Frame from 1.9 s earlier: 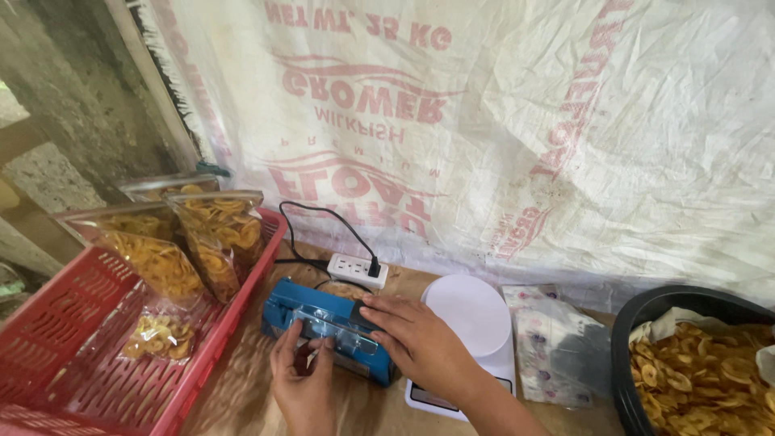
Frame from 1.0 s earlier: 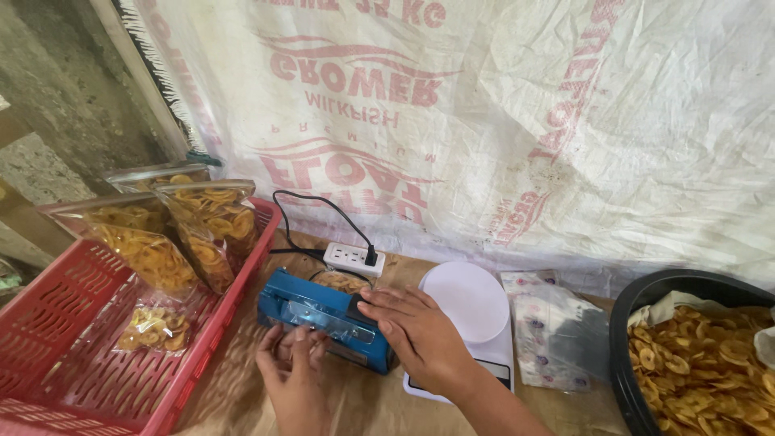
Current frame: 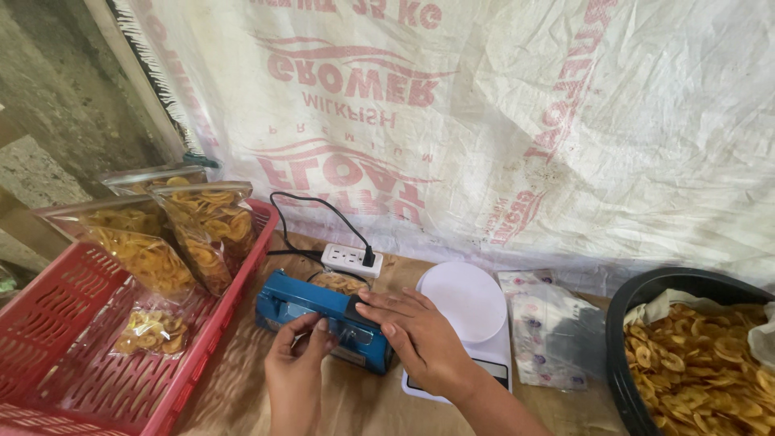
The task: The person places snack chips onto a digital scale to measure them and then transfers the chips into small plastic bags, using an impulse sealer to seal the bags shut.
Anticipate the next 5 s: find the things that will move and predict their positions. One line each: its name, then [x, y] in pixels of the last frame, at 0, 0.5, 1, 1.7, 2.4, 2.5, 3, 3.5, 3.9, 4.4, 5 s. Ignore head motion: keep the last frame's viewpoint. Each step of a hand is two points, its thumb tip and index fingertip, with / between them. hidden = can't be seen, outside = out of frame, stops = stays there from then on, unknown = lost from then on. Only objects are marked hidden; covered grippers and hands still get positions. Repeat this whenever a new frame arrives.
small clear bag of chips: [335, 287] [332, 285] [316, 315] stops
left hand: [321, 327]/[317, 318] [324, 329]/[316, 319] [330, 327]/[314, 318] [323, 320]/[315, 315] [328, 322]/[312, 314] [328, 322]/[313, 313] [312, 326]/[299, 321] [323, 321]/[334, 331] stops
right hand: [385, 328]/[360, 309] [375, 329]/[351, 299] [353, 312]/[328, 289] [370, 333]/[345, 305] [371, 330]/[343, 301] [373, 331]/[345, 302] [369, 339]/[350, 310] [372, 338]/[355, 311] [372, 342]/[355, 313] [370, 341]/[352, 310] [355, 307]/[342, 288]

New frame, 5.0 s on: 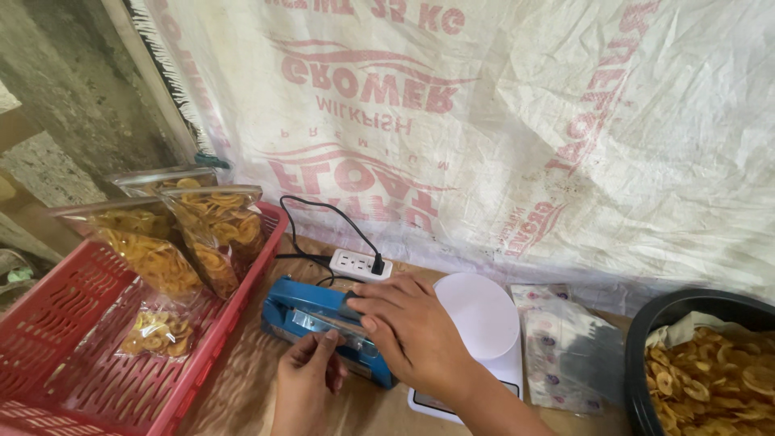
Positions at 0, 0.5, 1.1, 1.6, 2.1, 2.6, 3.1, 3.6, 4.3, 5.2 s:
small clear bag of chips: [322, 323] [407, 338] [502, 324] [490, 323] [482, 316] [482, 320] [220, 305] [182, 349] stops
left hand: [331, 335]/[342, 345] [393, 319]/[402, 331] [491, 311]/[481, 279] [482, 319]/[482, 301] [478, 317]/[478, 300] [475, 317]/[475, 309] [190, 304]/[192, 297] [147, 298]/[115, 279] [499, 321]/[505, 308] [512, 353]/[508, 339]
right hand: [366, 322]/[353, 301] [428, 361]/[427, 297] [507, 328]/[500, 296] [505, 321]/[494, 302] [493, 321]/[484, 306] [494, 322]/[486, 311] [553, 302]/[537, 294] [562, 362]/[588, 339] [578, 331]/[553, 323] [562, 340]/[538, 333]

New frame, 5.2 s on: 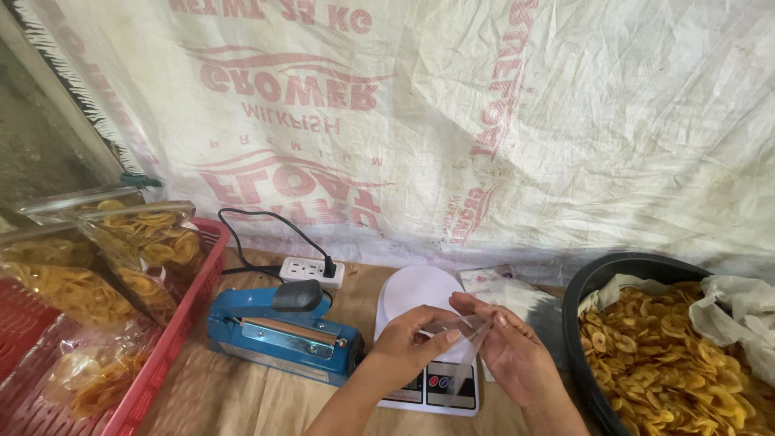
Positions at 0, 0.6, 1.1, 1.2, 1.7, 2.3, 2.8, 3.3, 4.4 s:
small clear plastic bag: [465, 349] [446, 351] [453, 364] [458, 359] [453, 336] [473, 320] [459, 285] [490, 296] [496, 315]
handful of yellow chips: hidden hidden hidden hidden hidden hidden hidden [630, 387] [515, 285]
left hand: [454, 334]/[452, 322] [444, 318]/[433, 328] [459, 346]/[449, 343] [456, 343]/[453, 342] [440, 325]/[433, 321] [447, 320]/[458, 302] [441, 276]/[452, 267] [464, 286]/[475, 277] [495, 320]/[497, 289]
right hand: [499, 316]/[477, 312] [458, 333]/[451, 313] [460, 330]/[466, 315] [470, 322]/[476, 309] [477, 321]/[491, 311] [523, 333]/[515, 308] [625, 397]/[620, 357] [635, 415]/[622, 368] [516, 281]/[508, 263]

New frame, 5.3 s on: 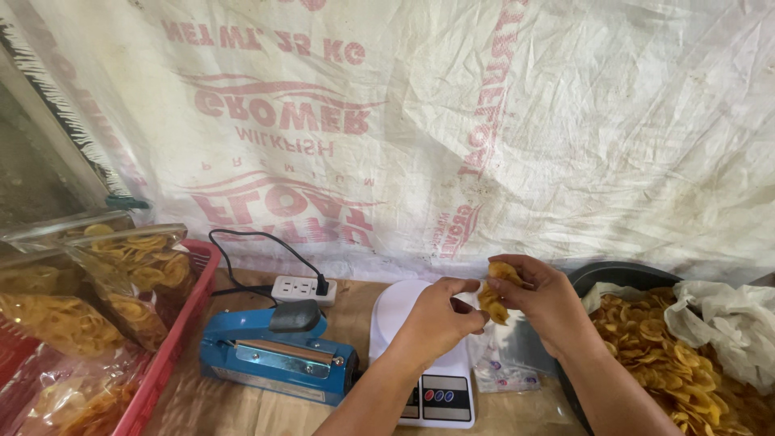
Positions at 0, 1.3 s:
small clear plastic bag: [489, 329] [471, 309]
handful of yellow chips: [498, 292] [457, 303]
left hand: [484, 317]/[478, 286] [465, 304]/[465, 270]
right hand: [491, 279]/[489, 262] [517, 305]/[513, 296]

